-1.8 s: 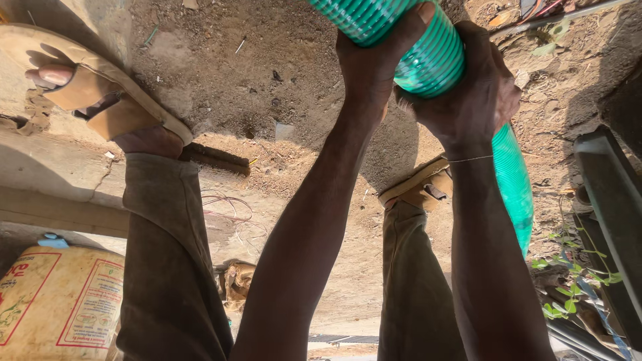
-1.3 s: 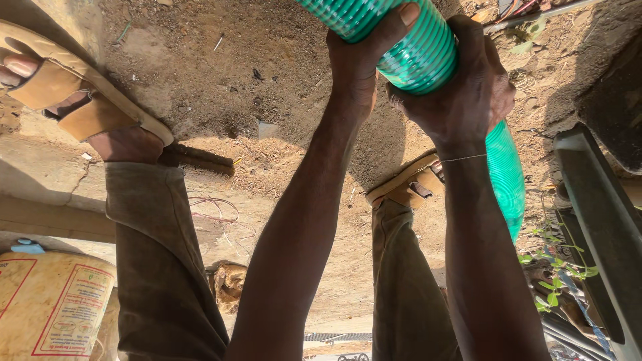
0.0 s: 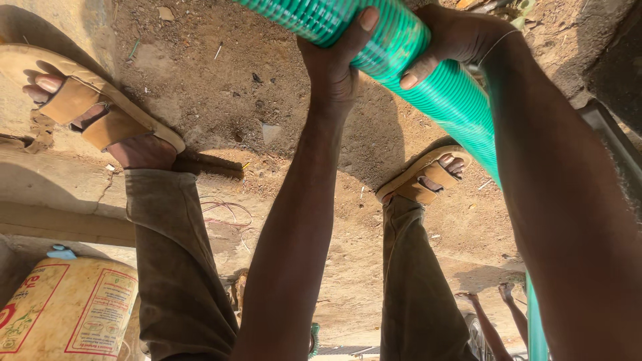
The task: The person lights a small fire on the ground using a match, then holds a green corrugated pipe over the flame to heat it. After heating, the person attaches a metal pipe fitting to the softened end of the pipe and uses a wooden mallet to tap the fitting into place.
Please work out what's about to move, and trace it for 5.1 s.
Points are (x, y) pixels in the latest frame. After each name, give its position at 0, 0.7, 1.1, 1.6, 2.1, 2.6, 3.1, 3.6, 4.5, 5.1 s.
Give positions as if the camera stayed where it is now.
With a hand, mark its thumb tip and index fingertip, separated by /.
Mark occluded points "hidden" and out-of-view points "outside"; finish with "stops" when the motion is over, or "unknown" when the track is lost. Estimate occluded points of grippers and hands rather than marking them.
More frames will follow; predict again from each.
green corrugated pipe: (396, 48) (385, 79) (386, 56) (362, 37) (359, 47) (386, 59) (395, 75) (302, 161) (344, 143) (362, 56)
left hand: (367, 24)/outside (361, 76)/(335, 47) (351, 54)/outside (314, 25)/outside (322, 44)/outside (363, 55)/(361, 25) (373, 56)/(360, 33) (136, 272)/(133, 194) (341, 200)/(289, 120) (337, 31)/(310, 18)
right hand: (410, 97)/(379, 50) (395, 143)/(400, 74) (394, 117)/(431, 59) (362, 87)/(402, 24) (367, 106)/(402, 43) (392, 126)/(420, 67) (404, 132)/(418, 79) (366, 191)/(371, 124) (391, 187)/(399, 115) (368, 109)/(396, 48)

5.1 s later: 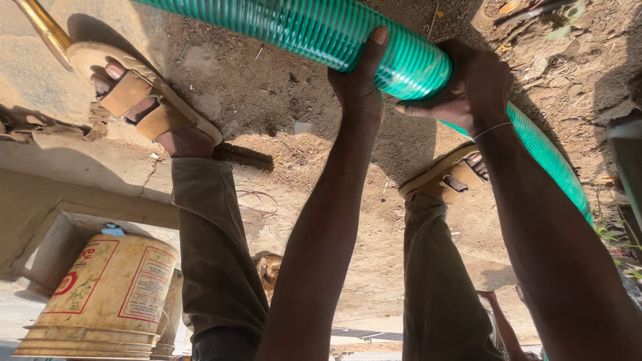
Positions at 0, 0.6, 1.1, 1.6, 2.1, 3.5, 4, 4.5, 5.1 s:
green corrugated pipe: (403, 62) (414, 60) (426, 62) (411, 67) (388, 62) (426, 59) (430, 53) (403, 59) (444, 30)
left hand: (382, 42)/(356, 24) (388, 42)/(372, 7) (400, 33)/(373, 12) (364, 62)/(379, 18) (332, 48)/(358, 11) (403, 15)/outside (403, 11)/outside (383, 19)/(349, 3) outside
right hand: (404, 113)/(438, 54) (415, 100)/(454, 52) (429, 116)/(442, 43) (415, 125)/(449, 57) (384, 118)/(427, 54) (441, 112)/(451, 75) (443, 114)/(463, 69) (429, 125)/(453, 57) (454, 107)/(494, 38)

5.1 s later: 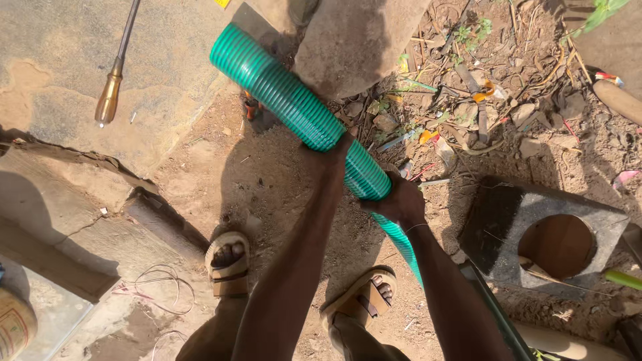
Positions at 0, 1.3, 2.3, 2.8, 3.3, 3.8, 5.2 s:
green corrugated pipe: (356, 165) (310, 174) (319, 185) (324, 188) (331, 183) (333, 185) (320, 163)
left hand: (356, 132)/(316, 132) (295, 164)/(316, 140) (303, 184)/(322, 155) (310, 179)/(329, 157) (314, 169)/(320, 150) (310, 174)/(313, 153) (323, 175)/(327, 157)
right hand: (360, 206)/(381, 179) (316, 229)/(342, 196) (328, 240)/(355, 209) (334, 239)/(353, 203) (348, 231)/(353, 192) (371, 225)/(360, 202) (329, 208)/(351, 169)

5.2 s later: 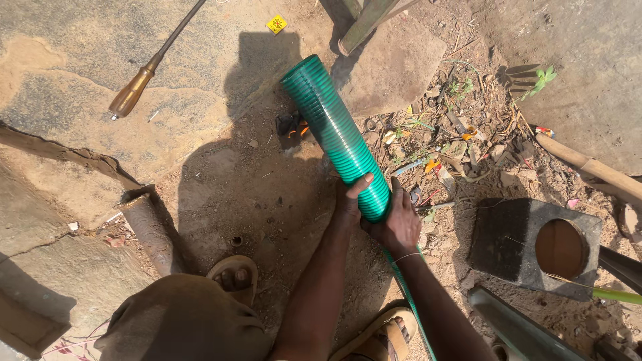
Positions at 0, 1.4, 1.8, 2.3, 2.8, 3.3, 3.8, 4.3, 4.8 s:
green corrugated pipe: (361, 170) (369, 187) (373, 168) (367, 180) (393, 164) (342, 183) (335, 183) (334, 182) (332, 199)
left hand: (370, 178)/(367, 166) (361, 174)/(368, 164) (383, 174)/(377, 160) (358, 191)/(379, 158) (404, 175)/(395, 159) (340, 162)/(336, 158) (333, 163)/(332, 164) (332, 164)/(330, 164) (329, 185)/(321, 182)
right hand: (367, 219)/(392, 176) (369, 222)/(386, 186) (367, 206)/(408, 181) (363, 213)/(392, 176) (385, 227)/(390, 179) (340, 213)/(340, 179) (337, 212)/(332, 184) (337, 211)/(333, 188) (335, 236)/(325, 198)

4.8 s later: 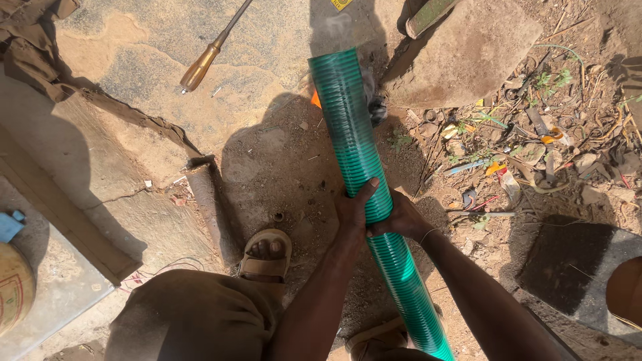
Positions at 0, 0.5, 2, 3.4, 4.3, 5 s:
green corrugated pipe: (373, 199) (366, 197) (387, 170) (410, 171) (426, 180) (427, 186)
left hand: (372, 185)/(365, 179) (363, 176)/(357, 177) (406, 172)/(379, 158) (401, 162)/(420, 150) (454, 191)/(433, 163) (465, 195)/(427, 168)
right hand: (371, 237)/(367, 196) (367, 228)/(362, 200) (393, 229)/(416, 187) (395, 200)/(433, 176) (452, 196)/(458, 145) (377, 123)/(428, 34)

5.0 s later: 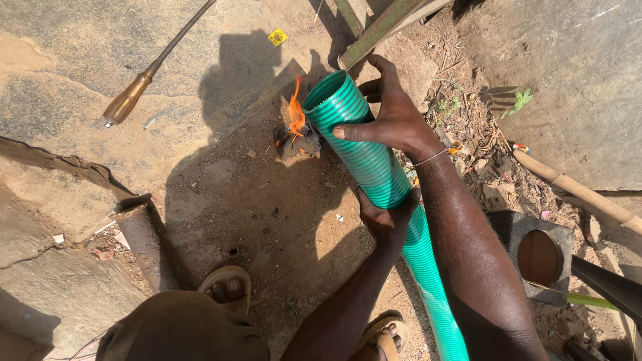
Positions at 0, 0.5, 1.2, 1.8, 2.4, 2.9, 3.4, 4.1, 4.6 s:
green corrugated pipe: (387, 189) (378, 187) (364, 199) (355, 195) (346, 191) (355, 187) (353, 177) (361, 190) (372, 191)
left hand: (418, 193)/(380, 174) (403, 189)/(367, 172) (362, 174)/(347, 168) (356, 178)/(350, 170) (340, 171)/(343, 170) (344, 163)/(343, 163) (369, 169)/(346, 161) (349, 176)/(354, 171) (367, 174)/(356, 166)
right hand: (341, 134)/(375, 57) (379, 163)/(406, 98) (359, 234)/(369, 195) (359, 226)/(350, 197) (351, 221)/(349, 197) (351, 220)/(371, 186) (366, 216)/(367, 189) (352, 214)/(381, 191) (368, 220)/(377, 196)

